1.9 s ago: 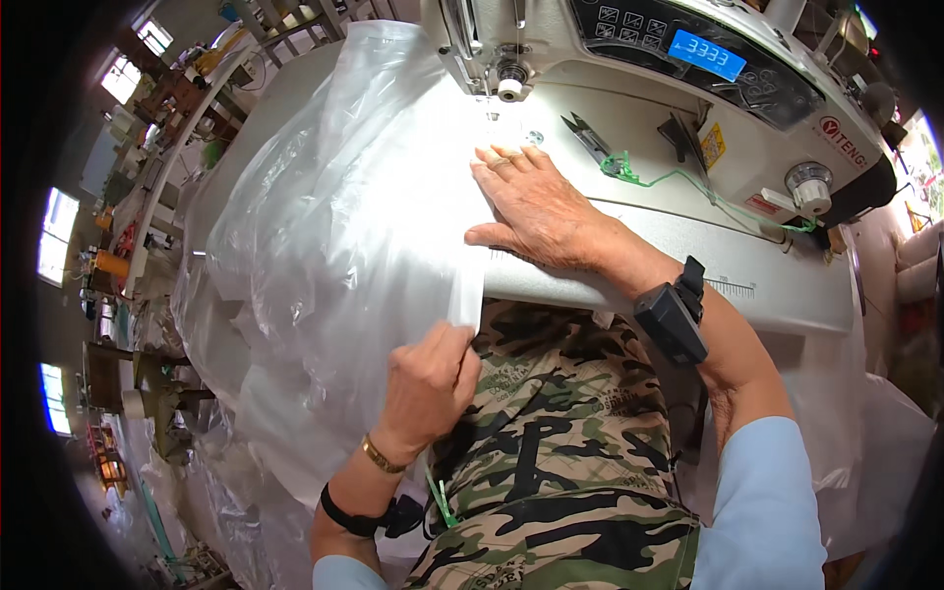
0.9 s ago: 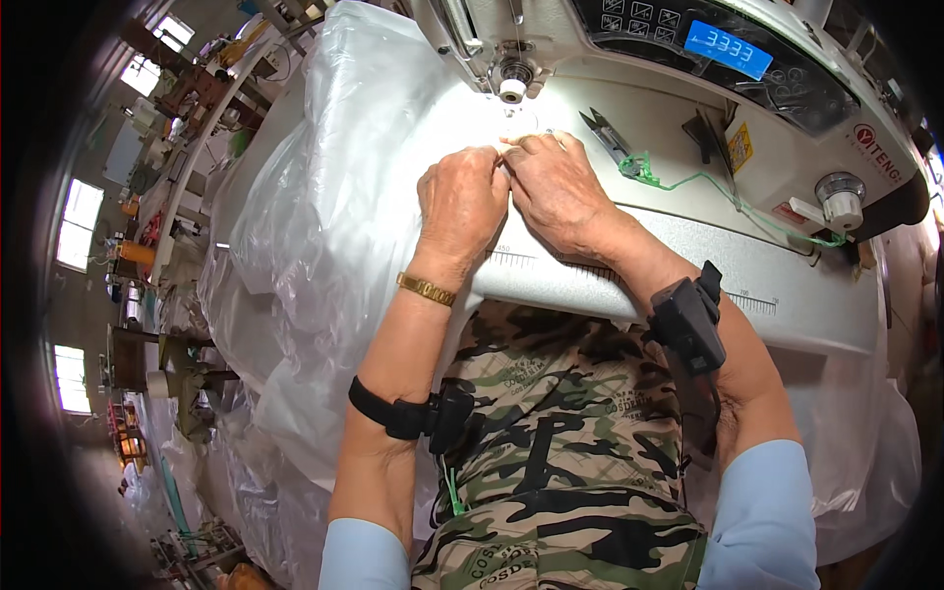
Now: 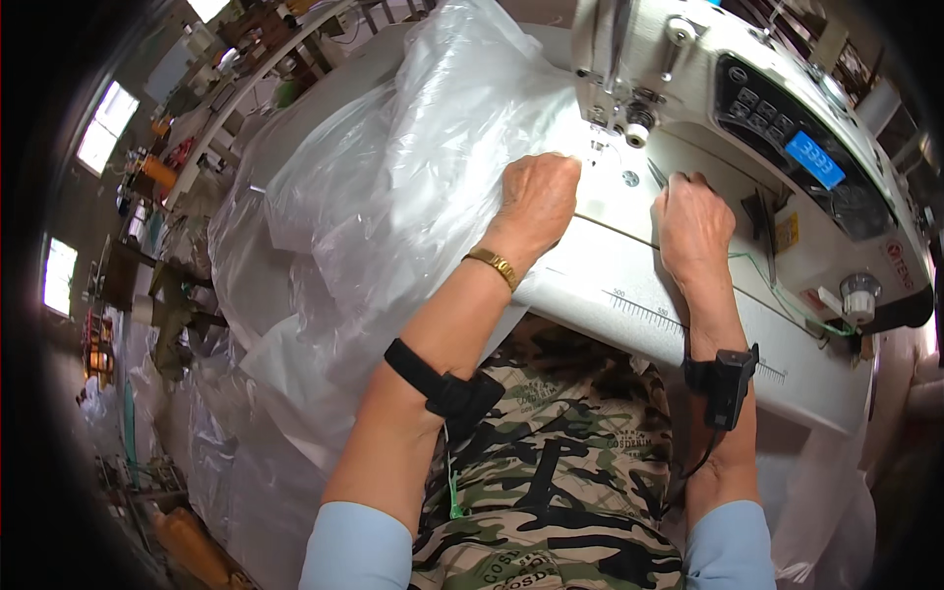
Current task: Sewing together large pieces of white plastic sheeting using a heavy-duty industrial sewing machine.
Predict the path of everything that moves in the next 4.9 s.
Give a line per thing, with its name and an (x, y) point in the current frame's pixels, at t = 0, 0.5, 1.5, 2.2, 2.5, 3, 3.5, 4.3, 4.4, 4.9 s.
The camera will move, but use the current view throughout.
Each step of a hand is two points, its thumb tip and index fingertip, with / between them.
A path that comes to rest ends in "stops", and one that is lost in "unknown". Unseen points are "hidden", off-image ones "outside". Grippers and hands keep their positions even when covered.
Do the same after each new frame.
glossy translucent plastic sheet: (398, 199) (400, 180) (392, 181) (406, 169) (388, 166) (411, 228) (418, 276) (427, 298) (425, 294) (410, 287)
black thread snips: (681, 186) (613, 194) (583, 170) (670, 209) (713, 225) stops
white woven plastic sheet: (302, 376) (302, 376) (302, 376) (302, 376) (302, 376) (302, 376) (302, 376) (302, 376) (302, 376) (326, 437)
left hand: (563, 177)/(558, 187) (561, 148)/(557, 154) (543, 175)/(549, 158) (533, 170)/(528, 172) (544, 192)/(534, 182) (399, 443)/(366, 412) (439, 461)/(389, 452) (457, 456)/(408, 448) (452, 457)/(408, 448) (442, 456)/(425, 445)
right hand: (672, 194)/(676, 197) (612, 199)/(623, 183) (582, 185)/(595, 188) (667, 223)/(679, 202) (602, 220)/(601, 182) (513, 186)/(518, 163) (511, 197)/(519, 170) (520, 195)/(531, 167) (519, 197)/(531, 170) (516, 204)/(525, 178)

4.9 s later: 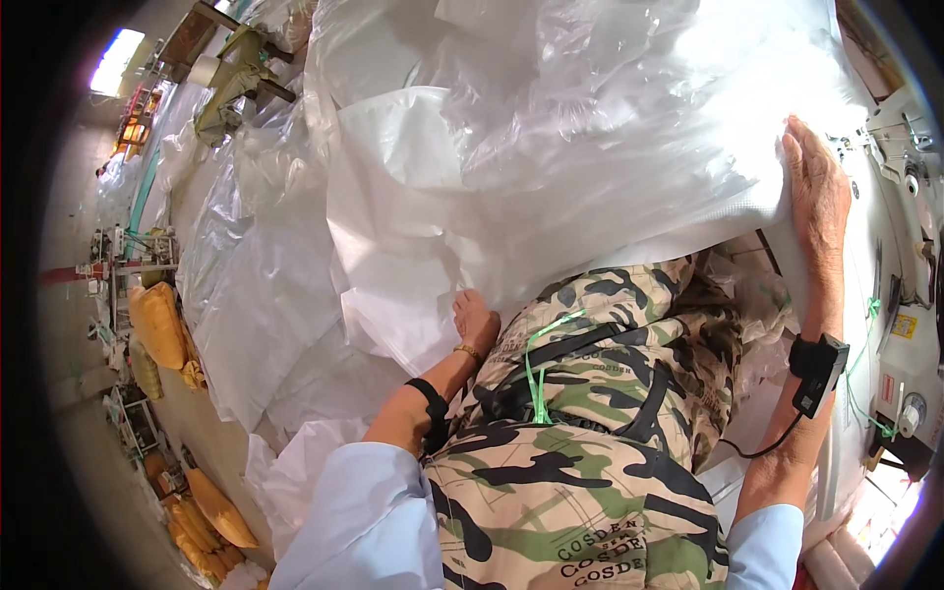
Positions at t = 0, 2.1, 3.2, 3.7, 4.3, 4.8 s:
white woven plastic sheet: (406, 243) (389, 142) (444, 259) (326, 240) (324, 196) (408, 94)
right hand: (788, 136)/(792, 121) (655, 161)/(646, 161) (587, 170)/(607, 151) (587, 209)/(599, 198) (635, 233)/(626, 207) (809, 427)/(803, 424)

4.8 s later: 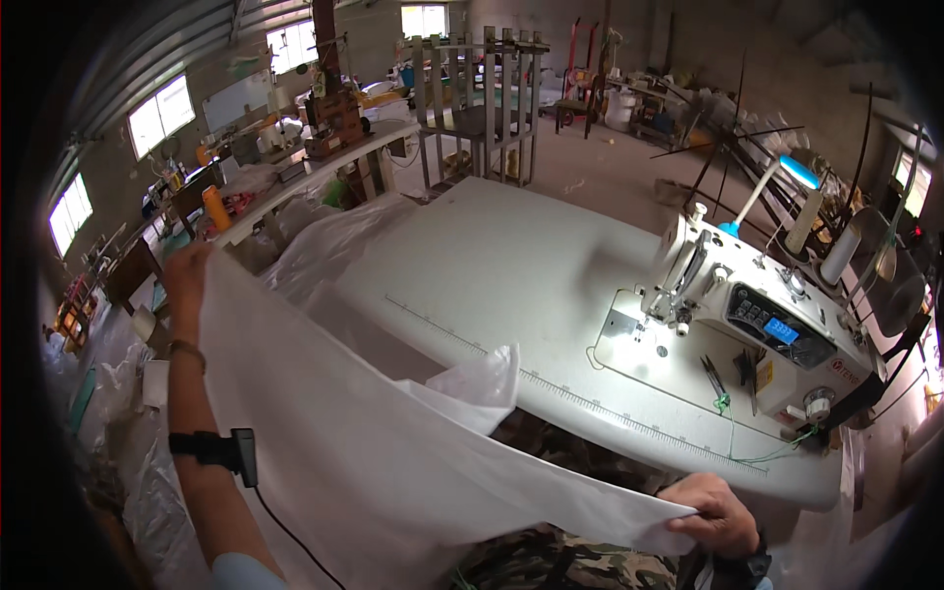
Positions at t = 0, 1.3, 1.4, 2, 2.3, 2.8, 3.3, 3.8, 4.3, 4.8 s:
white woven plastic sheet: (354, 465) (523, 464) (547, 473) (573, 481) (560, 485) (573, 492) (567, 497) (565, 492) (431, 468) (378, 463)
white plastic sheet panel: hidden (789, 568) (789, 568) (789, 568) (789, 568) (789, 568) (789, 568) (789, 568) (787, 556) (749, 548)
left hand: (197, 250)/(198, 247) (632, 528)/(660, 511) (634, 531)/(658, 517) (618, 558)/(621, 536) (605, 553)/(611, 540) (623, 555)/(614, 539) (621, 556)/(614, 541) (625, 556)/(614, 544) (640, 561)/(629, 558) (601, 558)/(579, 552)
right hand: (654, 529)/(668, 525) (627, 531)/(629, 535) (619, 541)/(622, 541) (615, 553)/(611, 558) (651, 556)/(642, 555) outside outside outside (705, 586)/(713, 570) (607, 536)/(595, 538)

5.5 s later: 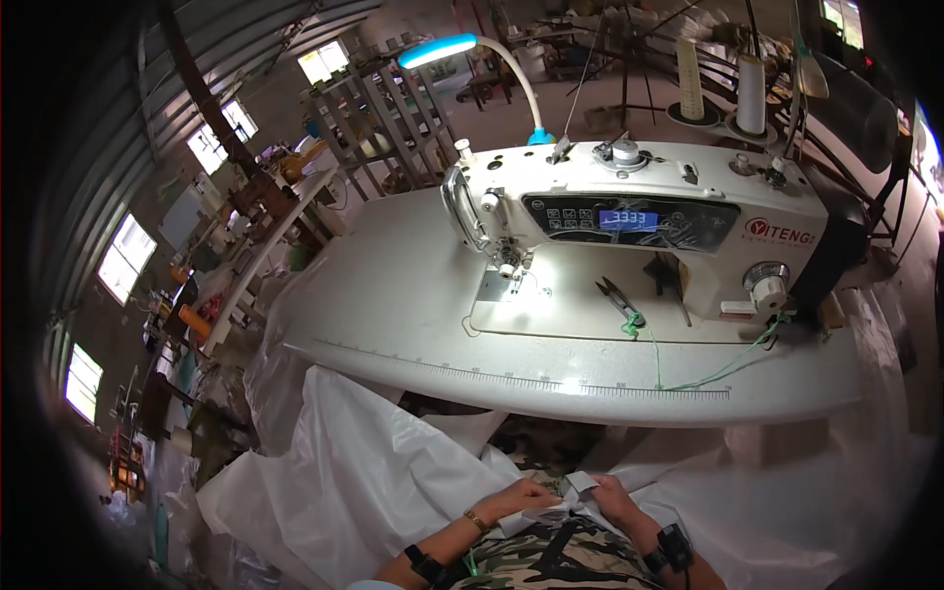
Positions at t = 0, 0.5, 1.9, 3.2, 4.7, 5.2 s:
white woven plastic sheet: (354, 472) (349, 476) (359, 485) (369, 506) stops
white plastic sheet panel: (752, 494) (756, 485) (753, 478) (605, 465) stops
left hand: (556, 500)/(553, 505) (553, 494)/(545, 504) (550, 483)/(550, 491) (559, 468)/(543, 483) stops
right hand: (585, 487)/(571, 487) (586, 486)/(573, 486) (589, 480)/(577, 484) (595, 449)/(589, 453) stops

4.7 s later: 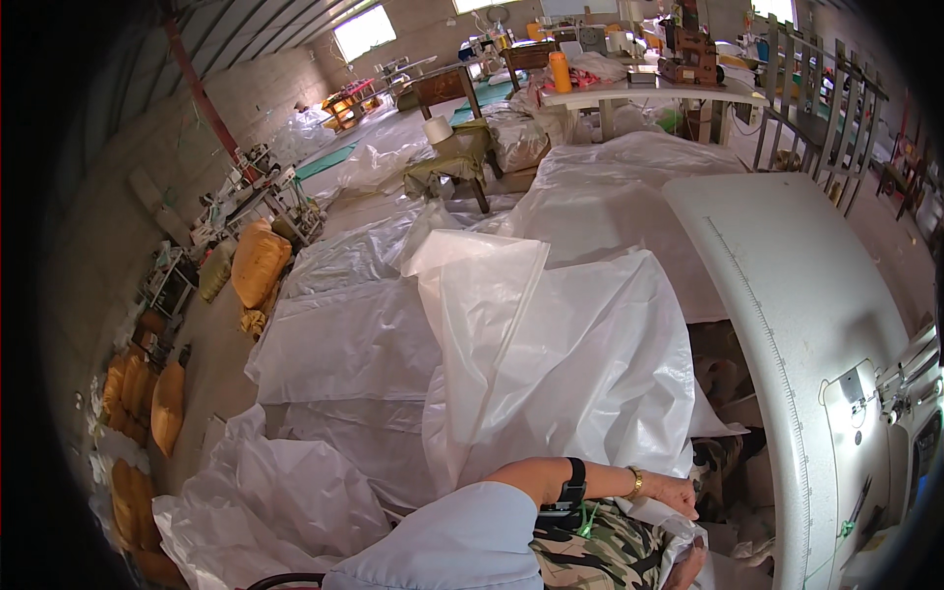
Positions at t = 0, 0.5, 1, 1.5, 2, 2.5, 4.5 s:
white woven plastic sheet: (561, 361) (561, 362) (561, 360) (562, 359) (560, 359) (562, 357) (594, 377)
white plastic sheet panel: (686, 549) (685, 548) (685, 546) (685, 545) (686, 544) (689, 554) outside
left hand: (693, 520)/(669, 514) (692, 518)/(669, 512) (695, 517)/(671, 510) (695, 516)/(672, 509) (695, 515)/(672, 508) (695, 520)/(677, 518) (678, 528)/(696, 523)
right hand: (700, 535)/(689, 529) (701, 536)/(689, 531) (700, 536)/(688, 531) (700, 535)/(688, 530) (700, 534)/(688, 530) (699, 543)/(686, 540) (652, 572)/(656, 555)

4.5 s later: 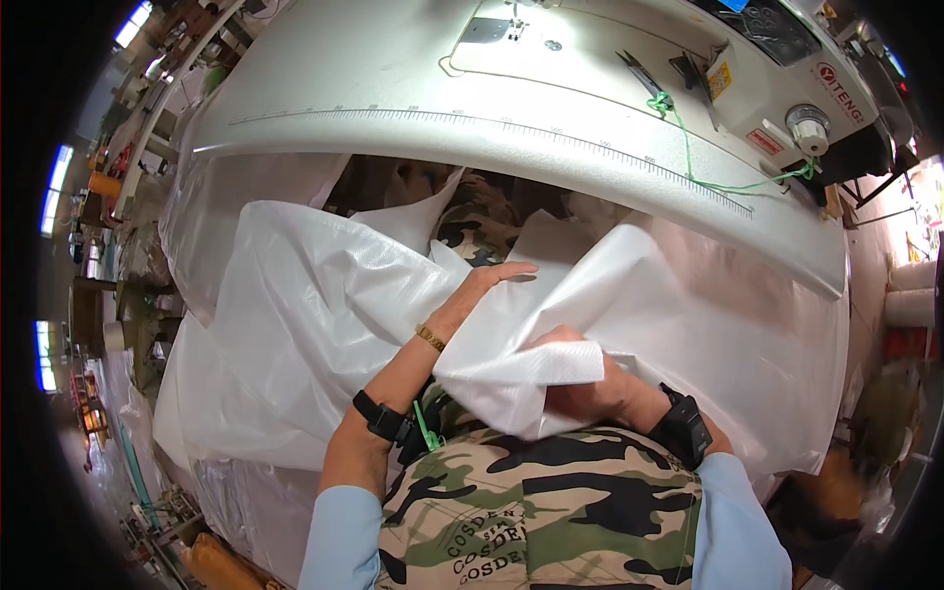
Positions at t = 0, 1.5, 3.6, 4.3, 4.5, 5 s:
white woven plastic sheet: (302, 332) hidden (337, 297) (347, 273) (334, 283) (327, 299)
white plastic sheet panel: (664, 332) (240, 552) (391, 182) (479, 291) (470, 287) (455, 306)
right hand: (527, 387)/(508, 369) (589, 485)/(522, 477) (517, 102)/(508, 140) (544, 193)/(515, 175) (548, 209)/(527, 204) (568, 208)/(543, 192)

